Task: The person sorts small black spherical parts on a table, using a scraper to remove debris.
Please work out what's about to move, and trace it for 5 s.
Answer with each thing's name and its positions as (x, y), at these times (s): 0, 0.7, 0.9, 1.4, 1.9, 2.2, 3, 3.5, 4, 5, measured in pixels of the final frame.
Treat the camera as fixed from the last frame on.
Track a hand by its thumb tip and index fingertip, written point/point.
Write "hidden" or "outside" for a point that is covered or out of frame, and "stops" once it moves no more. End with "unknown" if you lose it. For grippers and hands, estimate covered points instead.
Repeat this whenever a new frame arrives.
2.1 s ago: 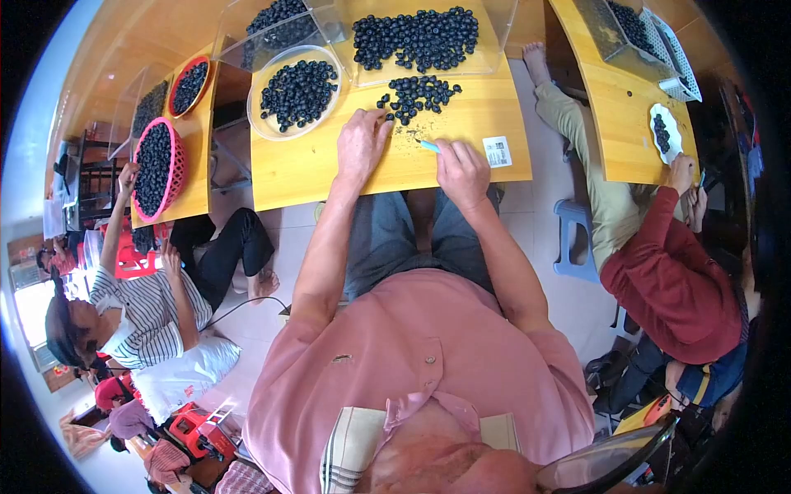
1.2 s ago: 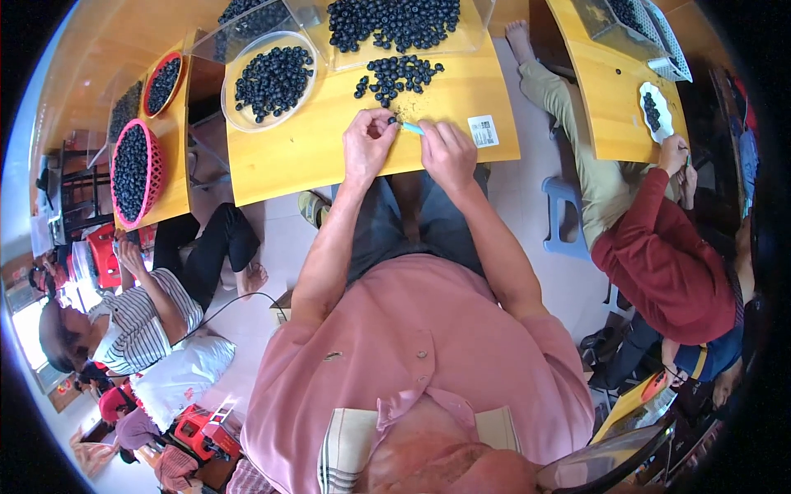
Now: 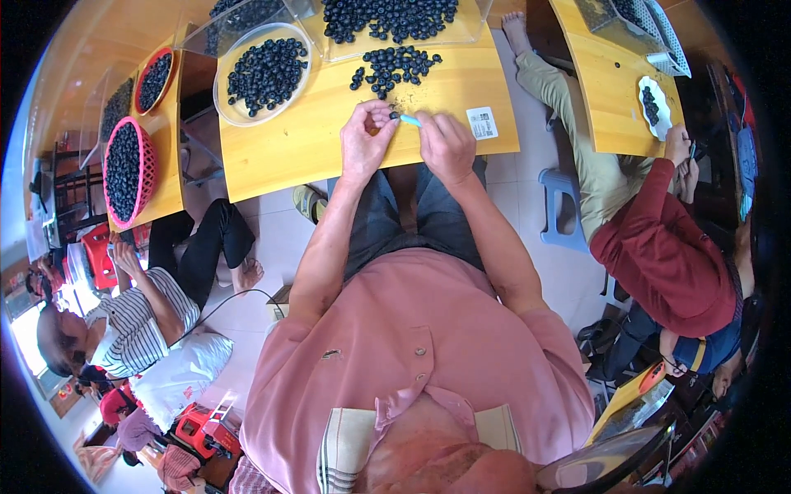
small black bead: (394, 115) (393, 114) (357, 101) hidden hidden hidden hidden hidden hidden hidden
small black bead: hidden hidden hidden (375, 90) (374, 97) (380, 113) (391, 116) (393, 118) (388, 117) hidden
left hand: (397, 121)/(385, 104) (396, 120)/(386, 104) (359, 106)/(355, 96) (371, 96)/(370, 85) (377, 104)/(371, 94) (385, 115)/(383, 106) (395, 121)/(388, 106) (396, 123)/(386, 104) (392, 121)/(374, 104) (301, 85)/(295, 81)

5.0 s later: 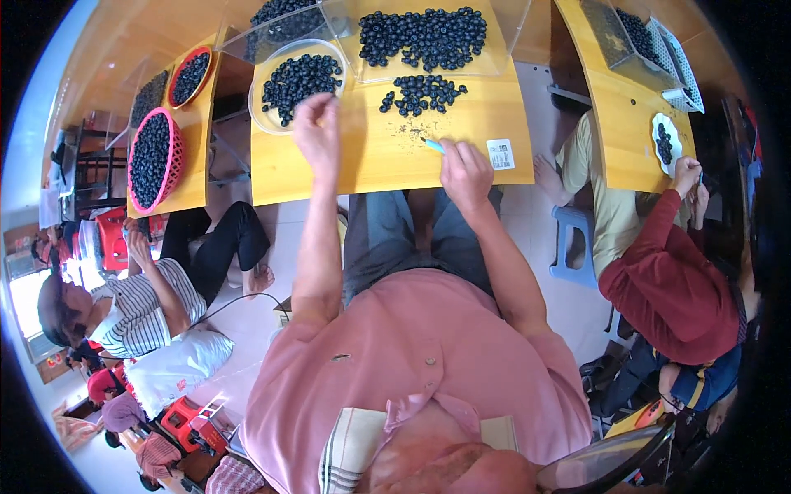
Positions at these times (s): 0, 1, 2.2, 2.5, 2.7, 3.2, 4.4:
small black bead: (383, 109) (391, 123) (414, 139) (416, 139) (417, 139) (403, 134) hidden
left hand: (333, 102)/(329, 98) (392, 126)/(389, 119) (417, 144)/(404, 126) (417, 143)/(406, 124) (419, 145)/(409, 126) (405, 141)/(401, 129) (400, 118)/(389, 111)

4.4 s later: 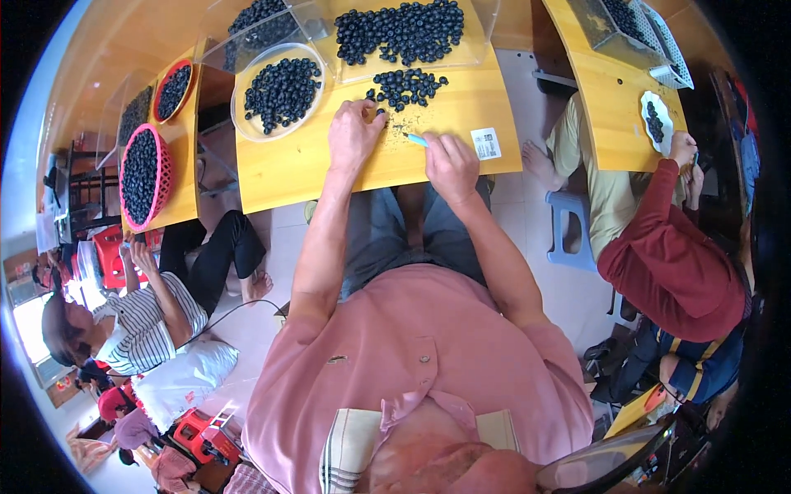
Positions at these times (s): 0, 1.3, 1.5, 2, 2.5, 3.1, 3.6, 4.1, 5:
small black bead: (379, 112) (396, 137) (398, 138) (398, 138) (395, 137) hidden hidden hidden hidden
small black bead: hidden hidden hidden hidden hidden (368, 101) (368, 101) (366, 112) (400, 135)
left hand: (383, 115)/(370, 109) (401, 141)/(393, 126) (402, 143)/(395, 126) (402, 144)/(394, 124) (399, 142)/(386, 122) (349, 124)/(349, 118) (368, 105)/(355, 91) (372, 116)/(363, 109) (403, 139)/(395, 122)

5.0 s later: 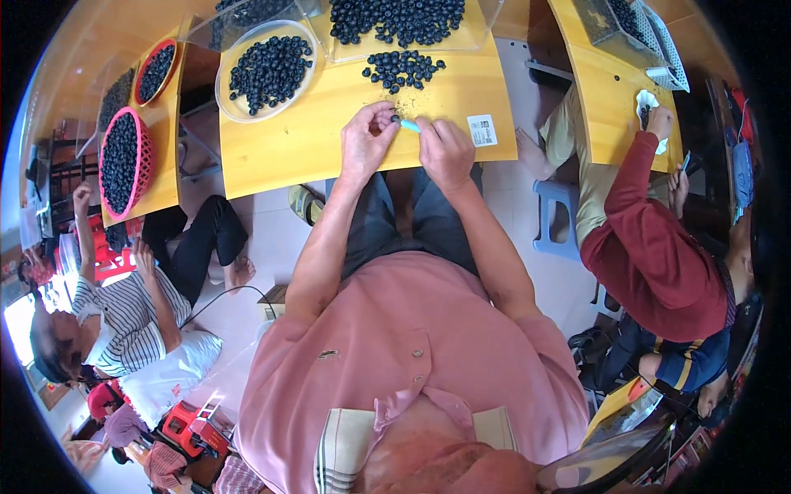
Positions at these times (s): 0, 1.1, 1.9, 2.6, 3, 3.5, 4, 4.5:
small black bead: hidden hidden (370, 77) (376, 104) (392, 120) (394, 121) (390, 119) hidden
left hand: (396, 123)/(389, 105) (392, 121)/(391, 111) (361, 84)/(370, 73) (383, 110)/(378, 101) (396, 124)/(388, 108) (396, 127)/(390, 109) (393, 124)/(387, 109) (305, 85)/(302, 75)

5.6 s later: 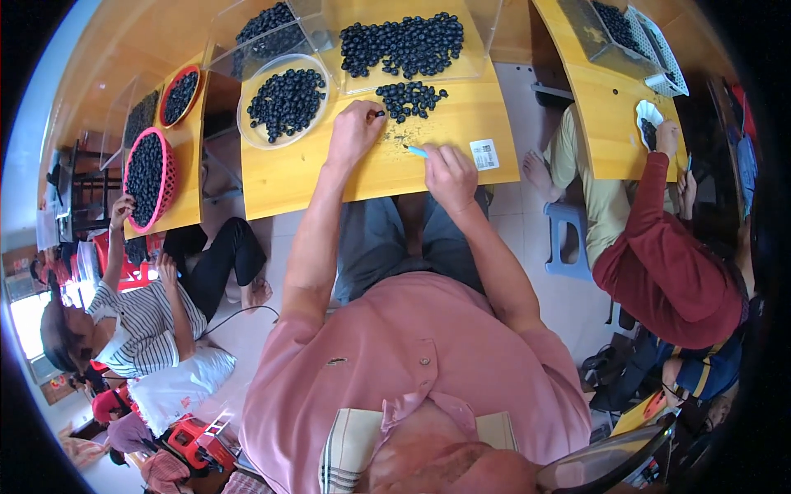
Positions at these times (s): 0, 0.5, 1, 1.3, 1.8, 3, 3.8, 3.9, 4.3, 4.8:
small black bead: (379, 114) (396, 141) (403, 146) (405, 148) (399, 145) hidden hidden hidden hidden hidden
small black bead: hidden hidden hidden hidden hidden (399, 117) (390, 138) (392, 140) (401, 144) (403, 145)
left hand: (383, 119)/(377, 109) (400, 145)/(394, 137) (404, 151)/(399, 140) (406, 152)/(401, 140) (401, 150)/(393, 135) (395, 123)/(394, 111) (396, 141)/(389, 134) (397, 143)/(391, 136) (404, 148)/(399, 135) (405, 151)/(401, 135)

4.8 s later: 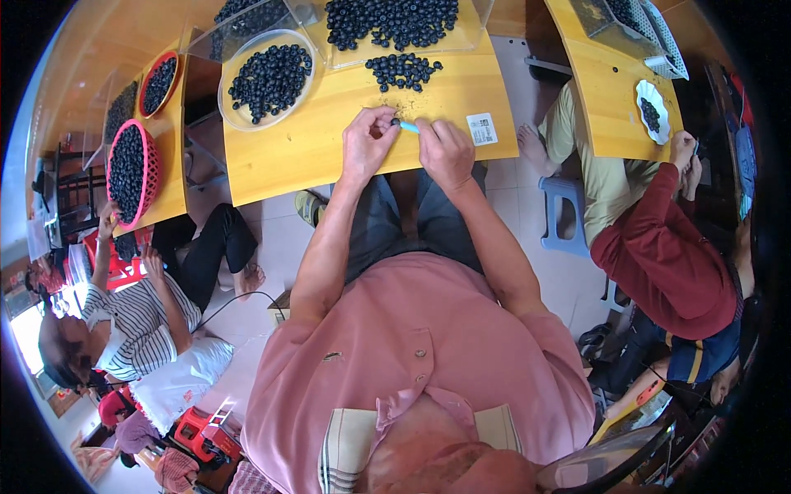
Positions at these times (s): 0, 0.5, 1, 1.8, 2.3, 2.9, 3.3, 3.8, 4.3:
small black bead: hidden hidden hidden hidden (377, 112) (393, 121) stops
left hand: (396, 127)/(391, 111) (397, 127)/(389, 108) (388, 124)/(385, 111) (389, 92)/(372, 88) (381, 116)/(377, 105) (396, 126)/(390, 109) stops

